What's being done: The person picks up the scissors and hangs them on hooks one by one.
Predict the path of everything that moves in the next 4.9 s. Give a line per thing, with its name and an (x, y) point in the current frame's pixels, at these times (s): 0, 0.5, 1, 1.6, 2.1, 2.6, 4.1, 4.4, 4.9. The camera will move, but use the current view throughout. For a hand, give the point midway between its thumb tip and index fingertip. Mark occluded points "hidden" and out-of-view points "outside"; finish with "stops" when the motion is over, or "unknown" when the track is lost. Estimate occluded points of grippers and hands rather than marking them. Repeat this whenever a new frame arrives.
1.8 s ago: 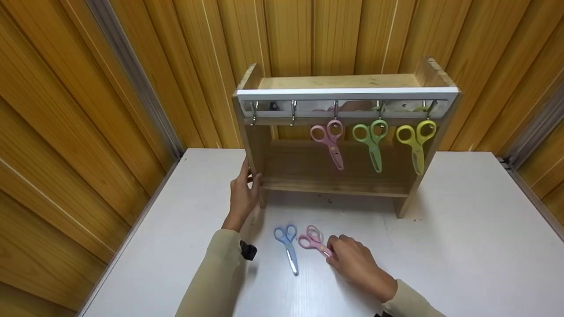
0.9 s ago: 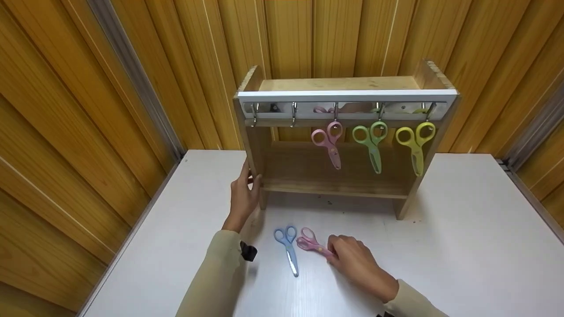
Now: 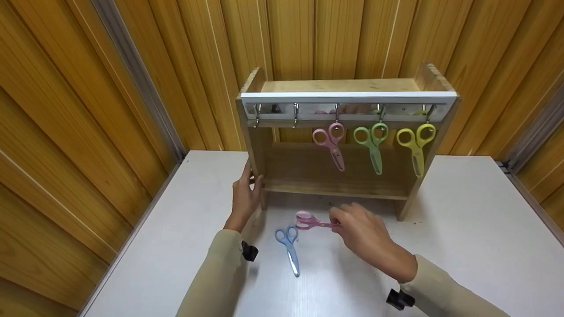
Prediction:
pink scissors: (316, 224) (304, 203) (295, 182) (290, 159) (293, 146) stops
right hand: (338, 232) (329, 211) (319, 191) (308, 175) (307, 167) (307, 167) stops

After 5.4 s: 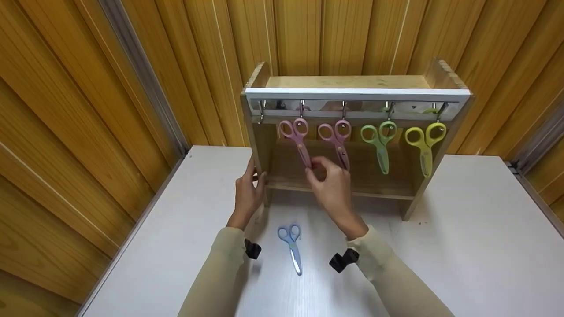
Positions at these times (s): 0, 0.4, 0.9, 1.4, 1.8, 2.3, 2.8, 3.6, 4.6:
right hand: (312, 169) (309, 175) (305, 195) (296, 229) (292, 245) (293, 249) (302, 249) (312, 254) (313, 252)

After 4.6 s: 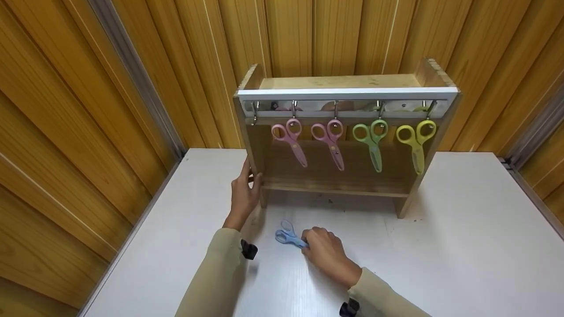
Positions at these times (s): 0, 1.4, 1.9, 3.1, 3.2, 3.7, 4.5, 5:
blue scissors: (295, 240) (281, 193) (263, 172) (258, 145) stops
right hand: (310, 252) (299, 202) (280, 184) (267, 161) (267, 161) (269, 164) (273, 171) (274, 170)

